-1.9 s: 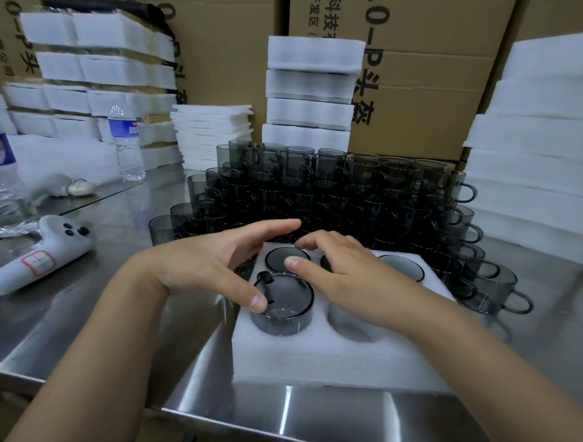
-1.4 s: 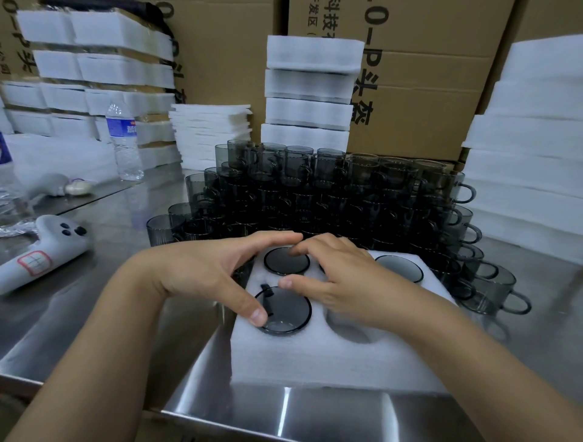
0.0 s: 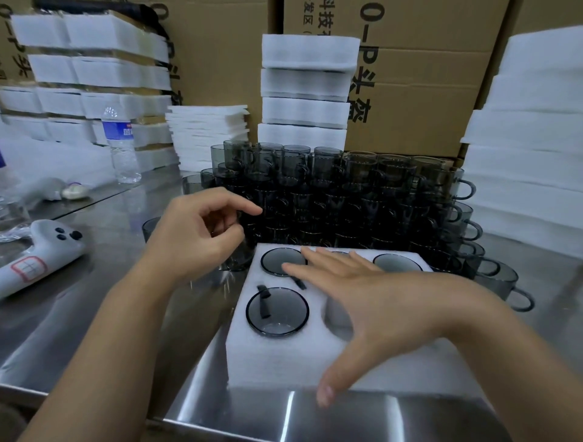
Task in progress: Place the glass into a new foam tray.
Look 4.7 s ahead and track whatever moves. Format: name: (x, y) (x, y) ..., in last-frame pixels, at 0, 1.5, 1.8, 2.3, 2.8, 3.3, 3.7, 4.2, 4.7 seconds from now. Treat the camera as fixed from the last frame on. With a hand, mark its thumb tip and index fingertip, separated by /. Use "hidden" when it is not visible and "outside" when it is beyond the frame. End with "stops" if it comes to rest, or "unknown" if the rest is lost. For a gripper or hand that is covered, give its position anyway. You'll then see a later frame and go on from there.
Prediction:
smoky glass mug: hidden (352, 205) (350, 211) (338, 209) (329, 217) (344, 241) (343, 271) (349, 286) (342, 301)
left hand: (238, 226)/(262, 213) (331, 231)/(338, 196) (322, 221)/(331, 190) (307, 189)/(322, 187) (308, 187)/(323, 190) (331, 204)/(335, 227) (338, 225)/(348, 245) (341, 246)/(352, 259) (339, 256)/(346, 247)
right hand: (316, 400)/(274, 255) (351, 181)/(340, 189) (350, 185)/(348, 191) (350, 192)/(340, 192) (339, 194)/(326, 204) (356, 217)/(344, 233) (352, 255)/(355, 262) (346, 261)/(357, 269) (332, 245)/(340, 255)

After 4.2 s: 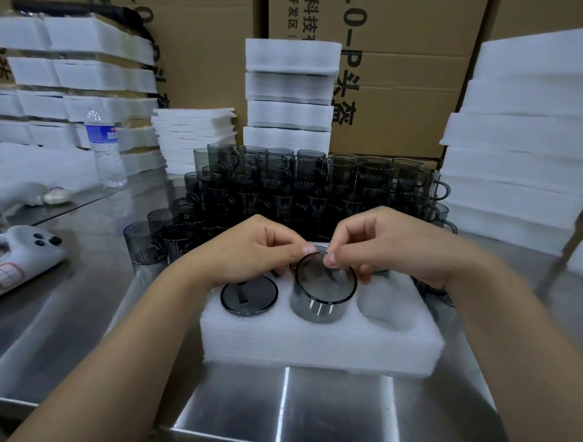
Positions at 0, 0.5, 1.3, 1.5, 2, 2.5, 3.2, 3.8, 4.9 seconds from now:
smoky glass mug: (323, 286) (317, 300) stops
smoky glass mug: (419, 186) (419, 186) (419, 186) (419, 186) (419, 186) (411, 186) (379, 155) (303, 211) (303, 227)
left hand: (316, 247)/(328, 260) (316, 257)/(324, 248) (301, 291)/(324, 260) (303, 289)/(327, 257) (301, 290)/(323, 261) (303, 290)/(325, 262) (305, 288)/(325, 257) (306, 235)/(297, 197) (313, 270)/(310, 182)
right hand: (321, 262)/(331, 269) (307, 246)/(317, 256) (318, 288)/(308, 251) (318, 289)/(308, 253) (424, 179)/(424, 159) (429, 184)/(436, 182) (414, 156)/(412, 156) (338, 198)/(330, 197) (318, 213)/(302, 191)

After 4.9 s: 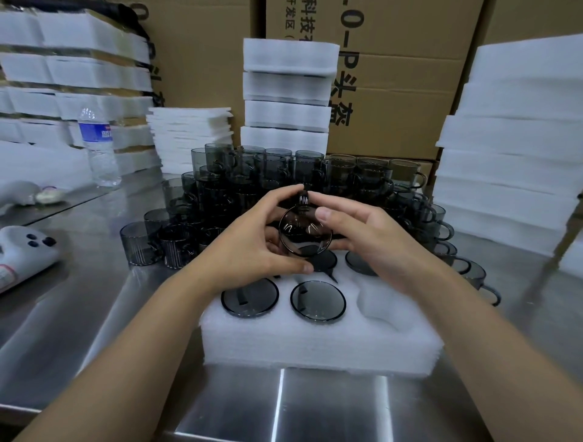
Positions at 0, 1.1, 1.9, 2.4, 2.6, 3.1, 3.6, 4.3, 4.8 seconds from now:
smoky glass mug: (305, 229) (310, 231) (392, 286) (386, 292) (386, 293) (392, 298) (391, 309) (390, 321) (393, 326)
left hand: (313, 271)/(310, 184) (320, 277)/(311, 190) (320, 283)/(325, 227) (320, 282)/(326, 235) (321, 283)/(325, 236) (322, 281)/(327, 239) (302, 263)/(318, 249) (292, 253)/(309, 255) (292, 255)/(309, 257)
right hand: (320, 214)/(302, 193) (316, 212)/(315, 216) (383, 263)/(394, 260) (371, 253)/(415, 256) (387, 259)/(398, 264) (389, 272)/(381, 261) (313, 248)/(296, 224) (294, 277)/(292, 241) (296, 276)/(294, 239)

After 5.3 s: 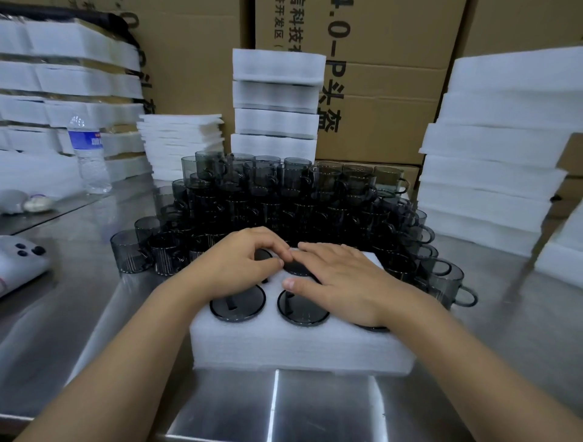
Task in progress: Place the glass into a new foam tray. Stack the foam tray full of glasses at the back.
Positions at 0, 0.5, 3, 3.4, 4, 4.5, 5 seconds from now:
smoky glass mug: (372, 327) (372, 327) (372, 327) (372, 327) (372, 327) (372, 327) (392, 301)
white foam tray: (519, 73) (519, 73) (375, 114) (411, 86) (549, 270) (517, 288) (517, 288)
left hand: (281, 261)/(294, 262) (276, 259)/(278, 257) unknown
right hand: (285, 280)/(282, 247) (288, 273)/(286, 250) (419, 124)/(409, 123) (490, 128)/(467, 129) outside (534, 293)/(540, 283) (383, 362)/(371, 313)

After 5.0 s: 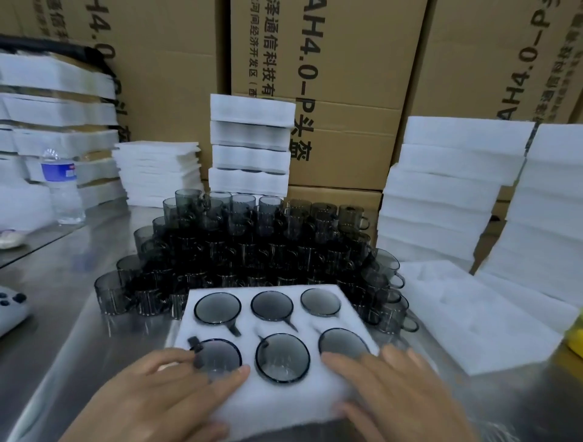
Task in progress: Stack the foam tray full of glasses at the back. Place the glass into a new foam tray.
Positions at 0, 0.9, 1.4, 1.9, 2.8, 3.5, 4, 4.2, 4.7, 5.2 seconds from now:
smoky glass mug: (217, 357) (306, 169) (302, 190) hidden hidden hidden hidden hidden hidden hidden
smoky glass mug: (282, 358) (321, 160) (326, 189) hidden hidden hidden hidden hidden hidden hidden
white foam tray: (278, 351) (328, 154) (327, 191) (324, 212) hidden hidden hidden hidden hidden hidden
white foam tray: (469, 312) (469, 312) (469, 312) (468, 298) (465, 262) (282, 347) (285, 352) stops
smoky glass mug: (382, 267) (382, 267) (382, 267) (382, 267) (382, 267) (382, 267) (381, 268) (377, 267) (281, 244) (265, 264)
left hand: (237, 394)/(242, 356) (300, 184)/(294, 183) (289, 182)/(299, 185) (283, 174)/(294, 183) (274, 220)/(302, 223) (273, 320)/(289, 311) (277, 323)/(291, 318) (276, 323)/(291, 318) (277, 322)/(292, 309) (251, 255)/(267, 268)
right hand: (336, 396)/(327, 357) (339, 156)/(333, 156) (346, 193)/(333, 186) (348, 210)/(345, 212) (487, 335)/(471, 279) (337, 378)/(311, 356) (375, 267)/(379, 255) (370, 268)/(373, 269) (270, 238)/(285, 251) (255, 253)/(266, 261)

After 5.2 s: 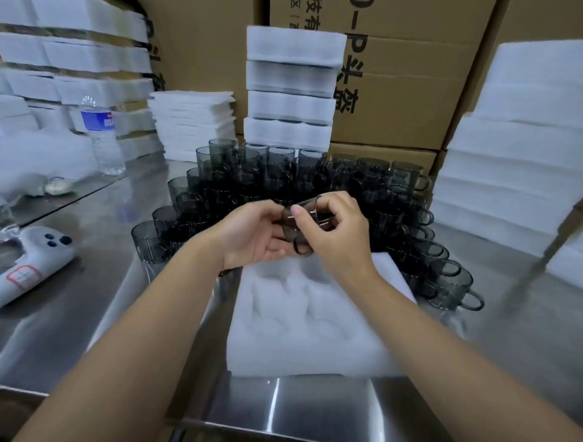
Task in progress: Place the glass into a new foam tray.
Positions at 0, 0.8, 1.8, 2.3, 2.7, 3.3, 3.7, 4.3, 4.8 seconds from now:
smoky glass mug: (305, 221) (297, 226) (303, 236) (289, 238) (276, 247) (271, 256) (268, 263) (269, 267) (275, 279)
left hand: (289, 211)/(307, 226) (287, 188)/(313, 212) (295, 265)/(322, 230) (282, 237)/(306, 232) (263, 230)/(283, 235) (251, 254)/(271, 246) (250, 260)/(273, 247) (264, 288)/(282, 261) (309, 257)/(324, 262)
right hand: (296, 208)/(308, 217) (316, 192)/(327, 194) (303, 214)/(304, 217) (295, 214)/(295, 224) (291, 224)/(283, 232) (282, 239)/(275, 235) (277, 247)/(266, 245) (268, 273)/(266, 249) (383, 185)/(390, 155)

